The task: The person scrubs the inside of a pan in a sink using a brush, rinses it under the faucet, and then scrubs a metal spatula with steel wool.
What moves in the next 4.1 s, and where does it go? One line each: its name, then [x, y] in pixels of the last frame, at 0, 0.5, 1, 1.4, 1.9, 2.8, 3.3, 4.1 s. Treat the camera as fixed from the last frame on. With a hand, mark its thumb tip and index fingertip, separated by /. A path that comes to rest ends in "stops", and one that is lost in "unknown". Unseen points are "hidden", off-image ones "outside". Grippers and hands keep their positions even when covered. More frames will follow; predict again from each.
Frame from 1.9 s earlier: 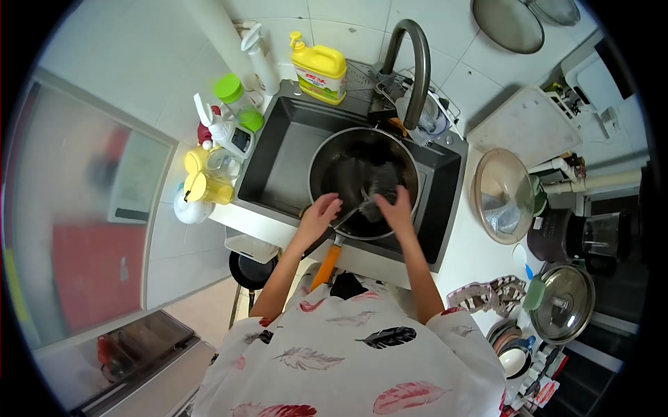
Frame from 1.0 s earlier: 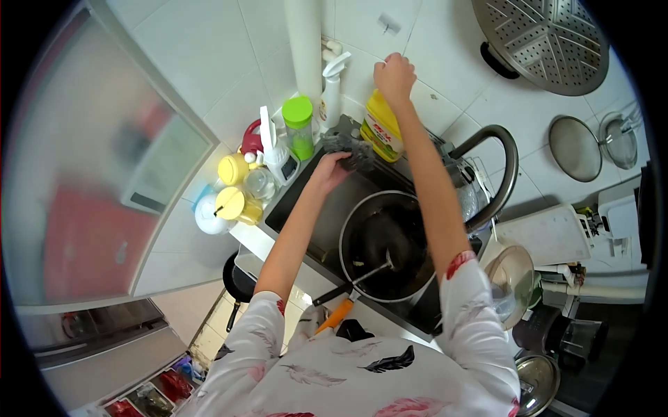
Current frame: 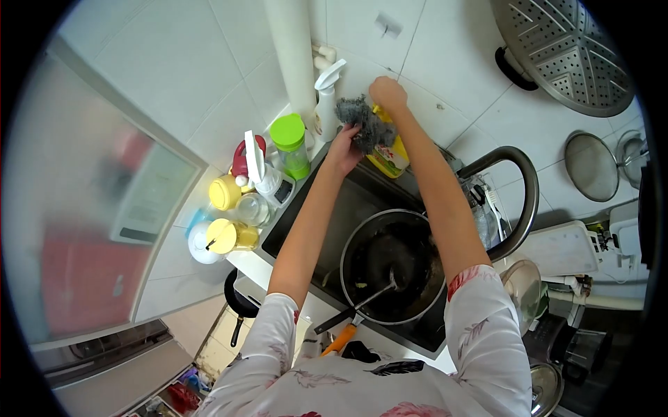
gray steel wool scrubber: [365, 124] [361, 209] [399, 296] [422, 303] [425, 301] [449, 386] [453, 364] [454, 361]
metal spatula with black handle: [365, 302] [365, 302] [364, 300] [370, 298] [360, 305] [418, 358] stops
left hand: [360, 124]/[362, 115] [354, 204]/[367, 200] [373, 287]/[368, 278] [361, 310]/[351, 303] [348, 327]/[339, 324] [407, 367]/[405, 358] [411, 361]/[405, 355] [411, 361]/[403, 355]
right hand: [375, 85]/[377, 88] [406, 182]/[401, 172] [410, 295]/[403, 285] [436, 299]/[430, 290] [428, 296]/[435, 288] [459, 389]/[459, 385] [449, 365]/[460, 366] [447, 364]/[453, 365]

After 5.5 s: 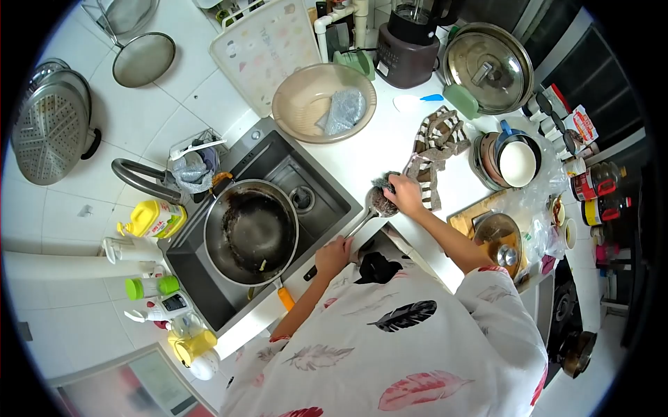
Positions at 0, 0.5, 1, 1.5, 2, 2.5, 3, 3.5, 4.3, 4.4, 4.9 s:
gray steel wool scrubber: [387, 185] [383, 174] [375, 171] [369, 181] [361, 185] [377, 177] [376, 171] [363, 179] [366, 184] [366, 189] [379, 174]
right hand: [386, 189]/[391, 182] [382, 182]/[387, 174] [374, 177]/[378, 168] [367, 184]/[371, 174] [361, 193]/[364, 182] [375, 183]/[380, 172] [374, 178]/[378, 168] [365, 184]/[368, 173] [366, 189]/[369, 178] [367, 193]/[368, 182] [379, 179]/[382, 171]

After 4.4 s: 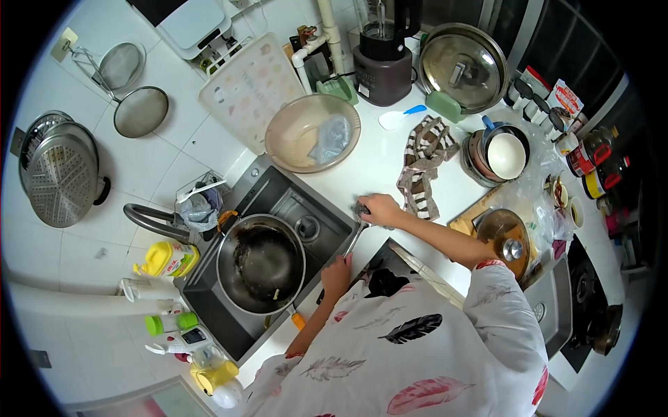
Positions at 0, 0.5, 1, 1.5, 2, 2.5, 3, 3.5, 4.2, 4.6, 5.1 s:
gray steel wool scrubber: [362, 210] [373, 193] [371, 194] [364, 204] [365, 206] [371, 190] [364, 197] [360, 207] [358, 206] [362, 208] [372, 197]
right hand: [364, 213]/[364, 202] [373, 198]/[375, 190] [371, 200]/[375, 191] [363, 212]/[366, 201] [364, 210]/[366, 200] [368, 197]/[373, 186] [362, 202]/[366, 192] [359, 215]/[363, 204] [358, 213]/[362, 202] [363, 215]/[367, 205] [370, 204]/[376, 194]

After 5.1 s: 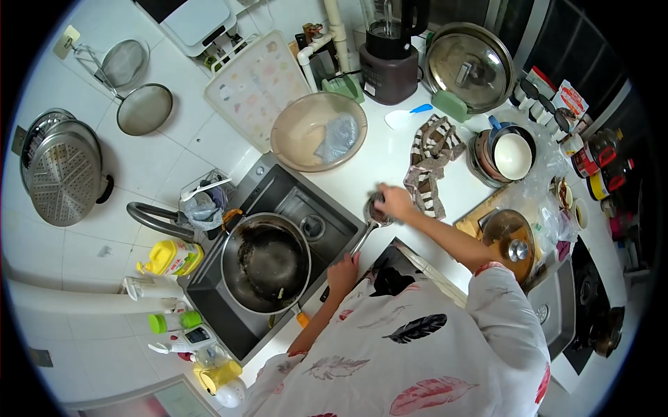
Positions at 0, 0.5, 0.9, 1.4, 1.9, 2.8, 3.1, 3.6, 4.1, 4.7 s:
gray steel wool scrubber: [379, 196] [380, 191] [374, 187] [364, 189] [385, 205] [366, 180] [368, 198] [370, 201] [374, 223] [372, 200]
right hand: [377, 204]/[382, 193] [377, 200]/[382, 190] [373, 196]/[378, 187] [364, 194]/[371, 185] [386, 208]/[393, 200] [362, 185]/[370, 178] [370, 205]/[376, 197] [377, 213]/[382, 203] [363, 234]/[366, 225] [381, 201]/[384, 194]

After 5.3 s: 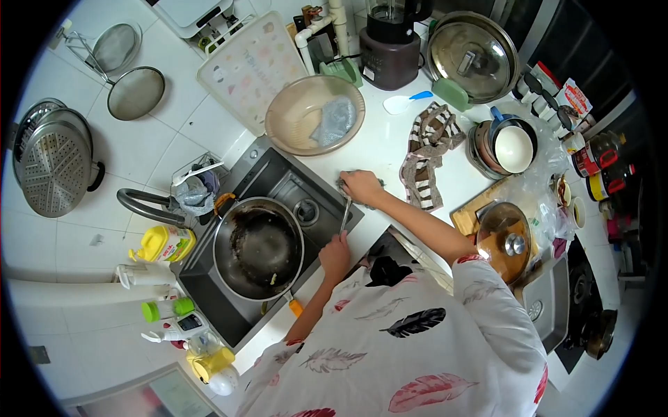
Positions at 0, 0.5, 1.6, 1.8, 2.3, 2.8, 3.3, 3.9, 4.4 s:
gray steel wool scrubber: [357, 181] [379, 188] [363, 178] [361, 170] [367, 185] [359, 202] [361, 169] [370, 196] [372, 187]
right hand: [346, 186]/[348, 180] [355, 195]/[354, 193] [358, 184]/[360, 176] [358, 175]/[363, 169] [371, 191]/[378, 185] [347, 212]/[348, 204] [352, 171]/[353, 167] [355, 205]/[359, 197] [372, 183]/[379, 178]

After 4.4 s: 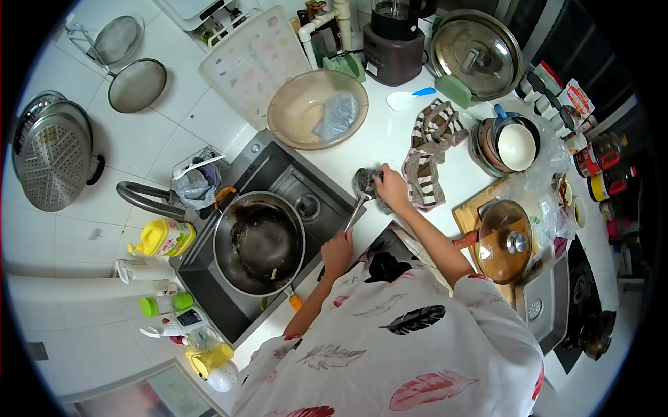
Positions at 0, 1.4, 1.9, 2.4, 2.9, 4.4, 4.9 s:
gray steel wool scrubber: [375, 182] [374, 162] [378, 165] [388, 170] [388, 170] [388, 175] [388, 177]
brown and white striped cloth: [431, 148] [431, 148] [431, 148] [431, 153] [433, 150] [439, 127] [439, 127]
right hand: [375, 178]/[382, 173] [358, 168]/[358, 167] [391, 157]/[399, 150] [447, 130]/[453, 131] [427, 175]/[429, 171] [396, 179]/[385, 170] [397, 182]/[387, 173]

